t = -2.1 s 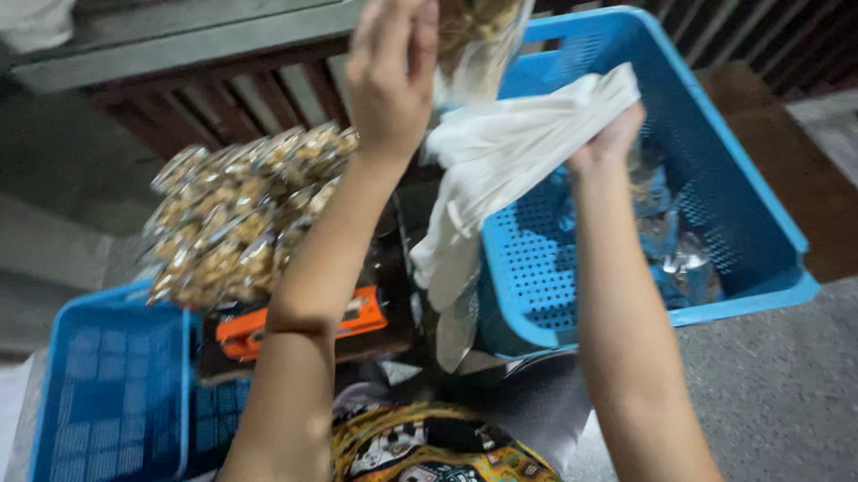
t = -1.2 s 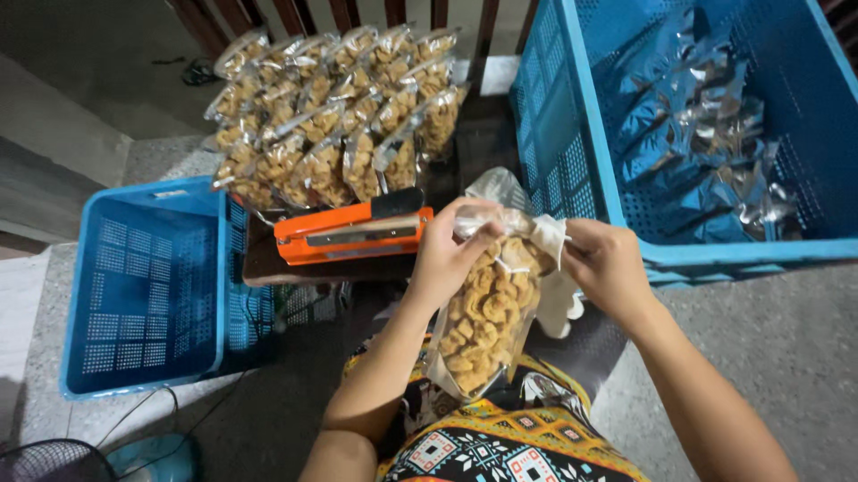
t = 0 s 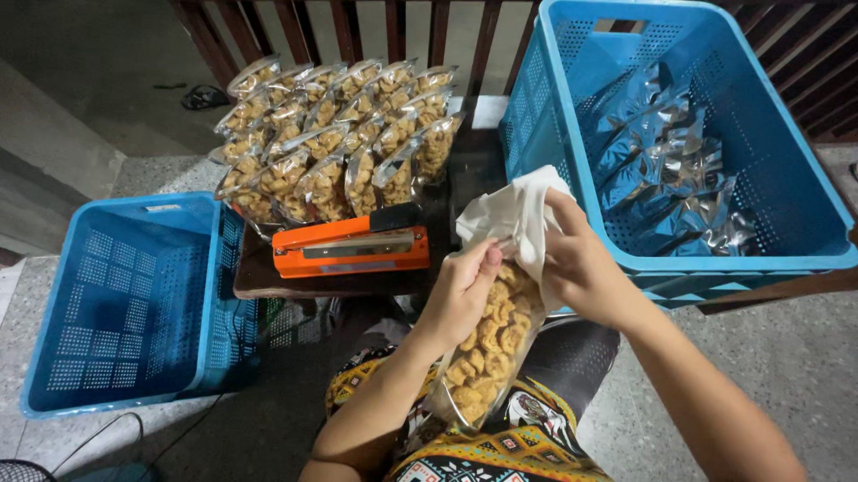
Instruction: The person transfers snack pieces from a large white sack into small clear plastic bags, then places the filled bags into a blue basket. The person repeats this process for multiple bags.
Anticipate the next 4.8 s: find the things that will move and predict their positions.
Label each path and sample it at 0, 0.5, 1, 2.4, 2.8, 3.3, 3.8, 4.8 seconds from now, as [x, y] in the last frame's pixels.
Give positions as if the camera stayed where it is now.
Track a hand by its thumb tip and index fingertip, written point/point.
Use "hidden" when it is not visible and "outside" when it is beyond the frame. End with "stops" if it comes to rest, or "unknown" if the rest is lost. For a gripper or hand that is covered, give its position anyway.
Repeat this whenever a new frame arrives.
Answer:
white cloth: [520, 217] [522, 225] [530, 224] [576, 238] [506, 238] [535, 242] [532, 236] [572, 267]
clear and foil snack pouch: [488, 337] [483, 333] [488, 326] [493, 330] [494, 330] [492, 319] [502, 317] [511, 299]
left hand: [498, 249]/[504, 250] [488, 244]/[496, 247] [491, 237]/[498, 246] [488, 241]/[482, 243] [486, 252]/[499, 231] [492, 230]/[494, 229] [514, 231]/[513, 233] [536, 312]/[500, 244]
right hand: [540, 272]/[514, 243] [544, 258]/[521, 243] [552, 252]/[532, 240] [597, 234]/[579, 210] [532, 262]/[521, 240] [554, 267]/[548, 249] [554, 263]/[541, 238] [577, 265]/[561, 251]

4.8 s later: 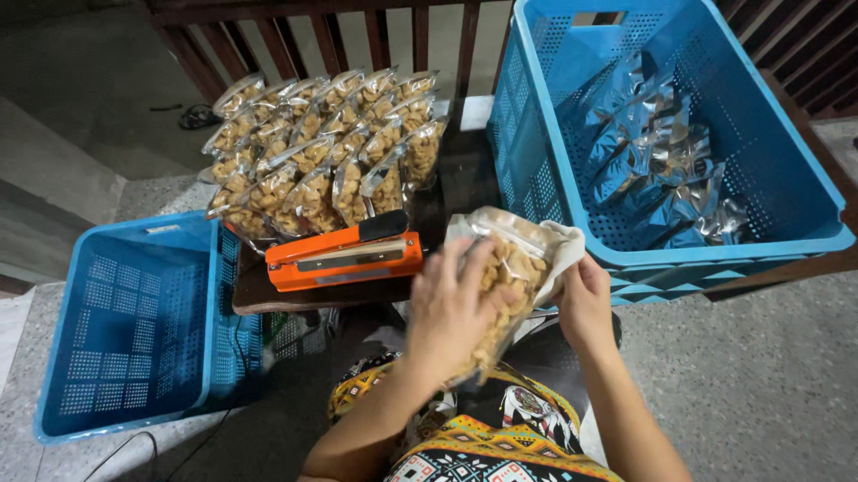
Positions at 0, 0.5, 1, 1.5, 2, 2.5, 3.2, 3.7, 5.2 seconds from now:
white cloth: [560, 254] [512, 265] [498, 242] [486, 239] [486, 225] [487, 256] [504, 273] [492, 270] [546, 274]
clear and foil snack pouch: [496, 288] [486, 315] [482, 298] [469, 260] [471, 257] [453, 210] [440, 214] [449, 192] [437, 156]
left hand: [521, 299]/[482, 235] [474, 270]/[495, 227] [470, 257]/[483, 217] [450, 227]/[485, 202] [442, 227]/[484, 203] [424, 217]/[452, 194] [391, 203]/[423, 181] [398, 183]/[448, 168] [445, 153]/[427, 108]
right hand: [565, 252]/[548, 240] [498, 317]/[498, 264] [485, 280]/[486, 231] [468, 269]/[462, 223] [469, 257]/[462, 215] [460, 277]/[475, 230] [484, 286]/[491, 244] [476, 330]/[464, 295] [645, 288]/[632, 270]

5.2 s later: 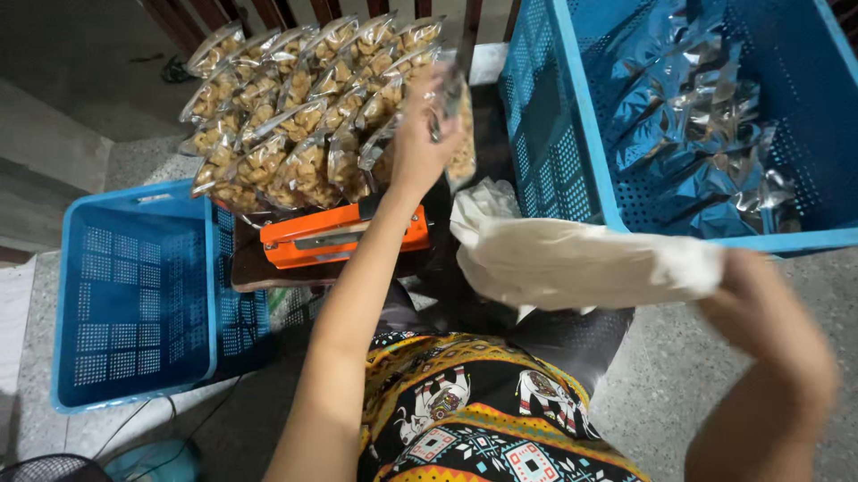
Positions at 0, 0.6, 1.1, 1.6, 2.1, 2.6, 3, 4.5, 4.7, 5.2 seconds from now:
white cloth: [570, 262] [650, 233] [701, 257] [705, 272] [704, 270] [685, 269] [667, 256] [583, 188] [555, 153] [551, 118]
clear and foil snack pouch: [450, 127] [444, 137] [439, 104] stops
clear and foil snack pouch: [757, 208] [757, 208] [757, 208] [757, 208] [755, 212] [789, 197] [682, 124] [471, 235] [467, 182] [478, 168]
left hand: [460, 126]/[439, 72] [433, 155]/[436, 132] [651, 121]/[677, 90] [753, 254]/[776, 237] [748, 249]/[758, 242] [793, 195]/[833, 166] [658, 41]/[644, 13] [449, 133]/[453, 142] [450, 76]/[451, 83] [473, 62]/[468, 74]
right hand: [684, 284]/[669, 262] [839, 226]/[802, 184] [809, 283]/[838, 269] [810, 315]/[808, 268] [818, 306]/[819, 260] [826, 302]/[820, 257] [741, 258]/[741, 216] [620, 86]/[616, 23] [577, 49]/outside [550, 128]/[597, 33]

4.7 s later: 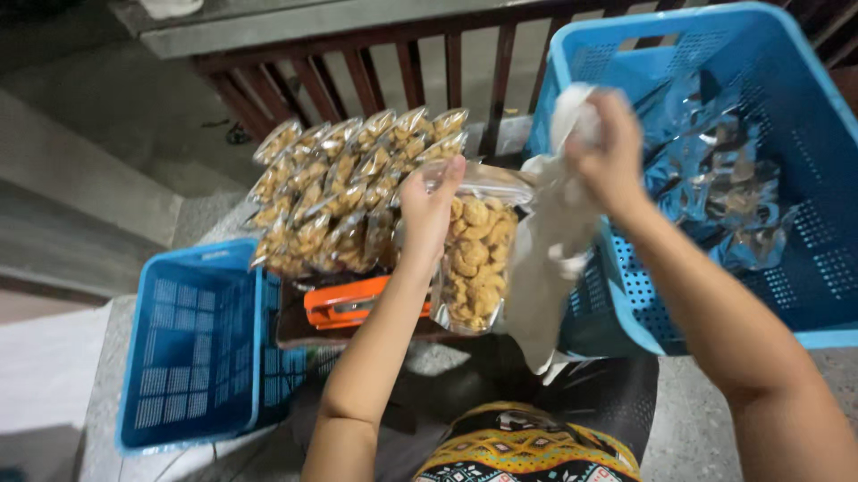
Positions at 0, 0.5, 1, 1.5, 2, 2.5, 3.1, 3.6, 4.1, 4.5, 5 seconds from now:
white cloth: [555, 228] [550, 198] [556, 195] [555, 189] [570, 178] [582, 203] [545, 236] [523, 252] [534, 273] stops
clear and foil snack pouch: [476, 250] [492, 230] [500, 231] [489, 238] [495, 277] [505, 340] [505, 342] [507, 342] [494, 278] [508, 235] [488, 232]
left hand: [459, 164]/[461, 166] [479, 153]/[477, 159] [478, 151]/[480, 157] [472, 151]/[472, 157] [477, 185]/[483, 192] [494, 228]/[505, 241] [495, 261]/[494, 257] [495, 265]/[504, 255] [503, 206]/[510, 201] [508, 191]/[517, 181] [485, 168]/[492, 163]
right hand: [573, 140]/[582, 99] [551, 205]/[588, 129] [559, 215]/[594, 132] [581, 182]/[615, 111] [591, 164]/[652, 96] [611, 148]/[591, 130] [538, 253]/[520, 214] [530, 276]/[513, 244] [534, 233]/[516, 212] [544, 229]/[529, 201] [563, 212]/[544, 190]

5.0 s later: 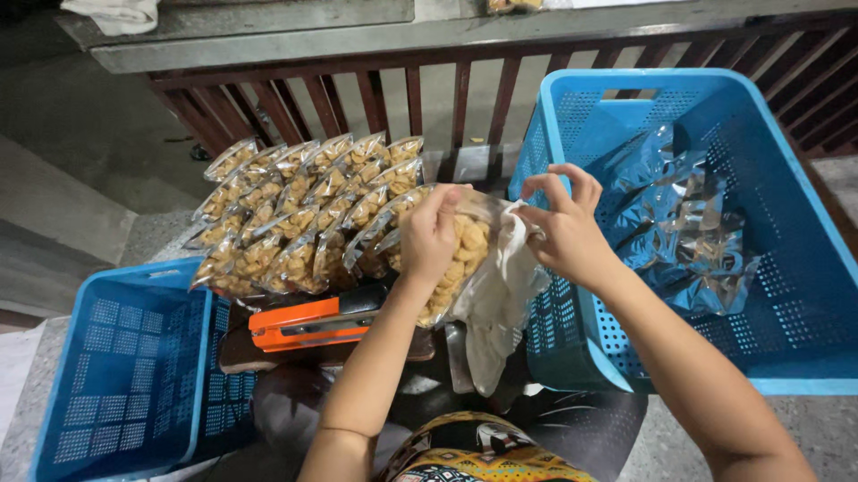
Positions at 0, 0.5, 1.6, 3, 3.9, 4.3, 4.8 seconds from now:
white cloth: [501, 292] [499, 292] [497, 299] [496, 278] [489, 269] [498, 267] [487, 277]
clear and foil snack pouch: [456, 257] [451, 268] [459, 281] [459, 197] [457, 210] [461, 214] [449, 203]
left hand: [456, 193]/[463, 188] [446, 203]/[450, 203] [451, 226]/[459, 224] [494, 243]/[446, 202] [455, 245]/[468, 212] [454, 250]/[464, 214] [441, 236]/[445, 202]
right hand: [533, 236]/[515, 215] [519, 247]/[506, 228] [506, 265]/[503, 234] [513, 208]/[504, 206] [476, 254]/[486, 197] [478, 250]/[491, 189] [459, 243]/[486, 182]

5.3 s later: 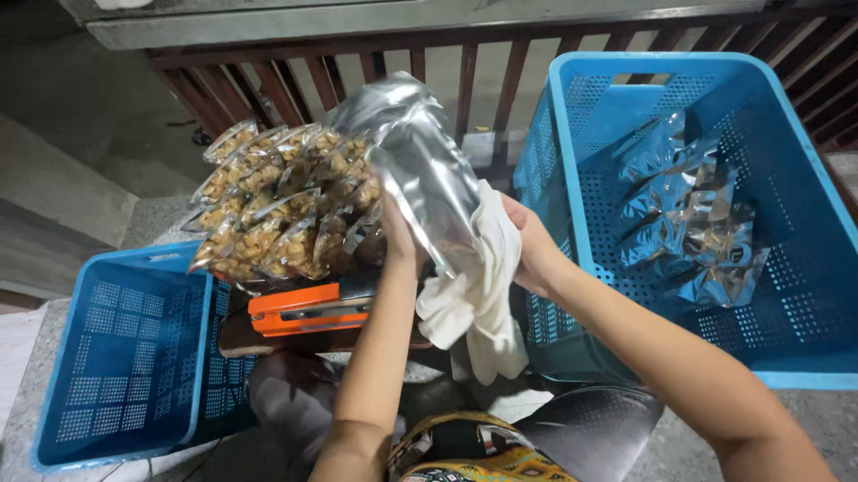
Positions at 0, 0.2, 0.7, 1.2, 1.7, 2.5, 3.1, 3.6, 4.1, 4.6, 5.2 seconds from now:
white cloth: [485, 281] [498, 272] [481, 270] [491, 273] [480, 274] [533, 232] [526, 227] [499, 242] [502, 205] [689, 333] [758, 339]
clear and foil snack pouch: [418, 167] [462, 145] [449, 154] [466, 193] [436, 161] [479, 127] [491, 122] [476, 130] [484, 120] [488, 127] [488, 127]
left hand: [378, 174]/[406, 155] [403, 172]/[394, 137] [413, 173]/[428, 147] [433, 222]/[466, 186] [434, 182]/[422, 158] [507, 81]/[494, 78] [487, 95]/[490, 97] [469, 122]/[469, 121] [474, 123]/[470, 106] [652, 175]/[643, 148] [826, 265]/[848, 181]
right hand: [482, 224]/[470, 194] [511, 202]/[511, 161] [474, 268]/[474, 235] [489, 235]/[499, 172] [472, 252]/[494, 189] [595, 162]/[584, 142] [573, 181]/[578, 151] [515, 119]/[514, 114] [534, 107]/[529, 100] [742, 202]/[749, 186] [697, 181]/[703, 161]

